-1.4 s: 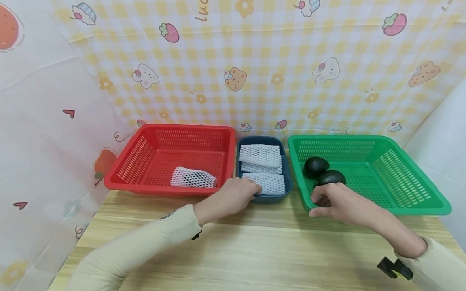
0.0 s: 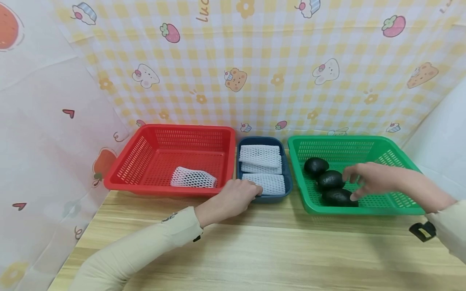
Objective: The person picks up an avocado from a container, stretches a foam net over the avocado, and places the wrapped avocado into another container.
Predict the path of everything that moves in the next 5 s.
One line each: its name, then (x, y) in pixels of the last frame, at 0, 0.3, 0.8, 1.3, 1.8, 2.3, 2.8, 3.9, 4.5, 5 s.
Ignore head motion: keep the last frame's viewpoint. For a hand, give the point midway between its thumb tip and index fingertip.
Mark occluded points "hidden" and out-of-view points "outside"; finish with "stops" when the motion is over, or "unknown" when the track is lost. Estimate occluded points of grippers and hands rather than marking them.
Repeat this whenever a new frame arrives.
dark avocado: (339, 198) (339, 198) (336, 198) (337, 198) (341, 193) (332, 177) (319, 180) (284, 226) (282, 241) (282, 242)
right hand: (346, 192) (347, 198) (343, 200) (343, 201) (345, 193) (337, 182) (323, 184) (286, 228) (285, 245) (286, 247)

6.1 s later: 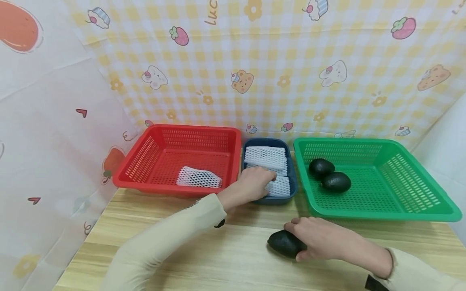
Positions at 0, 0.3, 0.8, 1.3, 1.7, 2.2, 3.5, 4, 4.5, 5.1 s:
white foam net sleeve: (276, 187) (277, 186) (277, 188) (280, 184) (280, 186) (277, 186) (268, 181) (271, 187) (275, 183) (270, 183)
left hand: (271, 188) (272, 186) (271, 183) (272, 183) (273, 185) (270, 184) (260, 178) (257, 177) (248, 183) (243, 175)
right hand: (291, 249) (291, 250) (291, 250) (290, 249) (291, 249) (291, 246) (289, 191) (293, 195) (295, 191) (292, 195)

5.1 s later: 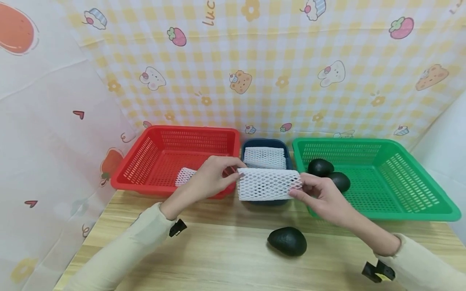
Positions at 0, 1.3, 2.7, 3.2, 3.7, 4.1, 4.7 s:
dark avocado: (287, 241) (287, 241) (287, 241) (287, 241) (285, 240) (286, 242) (294, 230)
white foam net sleeve: (269, 184) (261, 197) (262, 184) (263, 186) stops
right hand: (291, 196) (289, 231) (286, 237) (281, 240) (279, 243) (282, 245) (290, 235)

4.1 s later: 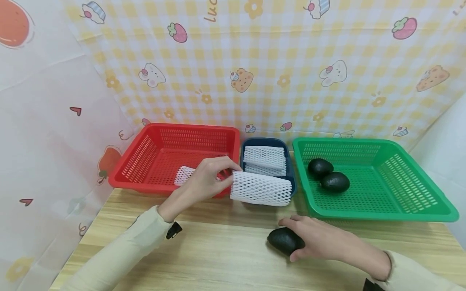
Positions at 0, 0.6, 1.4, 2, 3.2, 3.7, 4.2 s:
dark avocado: (286, 242) (295, 231) (319, 191) (315, 189) (299, 189) (290, 190) (288, 194)
white foam net sleeve: (261, 189) (261, 188) (262, 187) (261, 186) (266, 186) (275, 189) (273, 191)
left hand: (236, 176) (235, 175) (235, 174) (236, 175) (254, 181) (279, 191) (275, 192)
right hand: (282, 245) (290, 235) (316, 194) (311, 190) (287, 190) (282, 189) (289, 193)

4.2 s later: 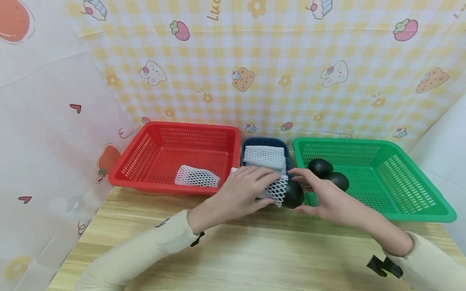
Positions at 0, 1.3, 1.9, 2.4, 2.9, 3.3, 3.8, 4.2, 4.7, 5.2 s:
dark avocado: (290, 193) (284, 190) (281, 190) (280, 190) (276, 190) (273, 192) (271, 192) (270, 192) (267, 193) (270, 196)
left hand: (276, 192) (278, 192) (279, 193) (281, 193) (280, 192) (278, 194) (278, 195) (278, 194) (276, 196) (281, 200)
right hand: (290, 192) (291, 191) (289, 193) (289, 194) (285, 191) (284, 192) (283, 193) (281, 192) (288, 187) (269, 192)

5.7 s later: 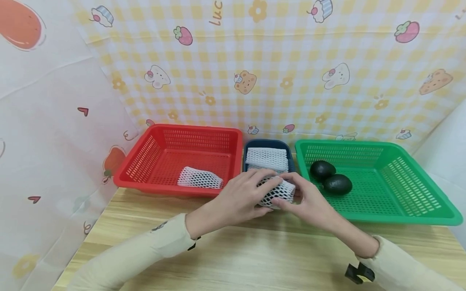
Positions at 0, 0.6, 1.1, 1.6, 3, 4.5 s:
dark avocado: (269, 192) (265, 197) (260, 192) (248, 177) (164, 167) (182, 150)
white foam net sleeve: (275, 192) (270, 196) (266, 193) (255, 176) (167, 167) (179, 149)
left hand: (276, 198) (268, 199) (263, 195) (252, 179) (164, 170) (224, 180)
right hand: (273, 190) (278, 196) (309, 204) (315, 214) stops

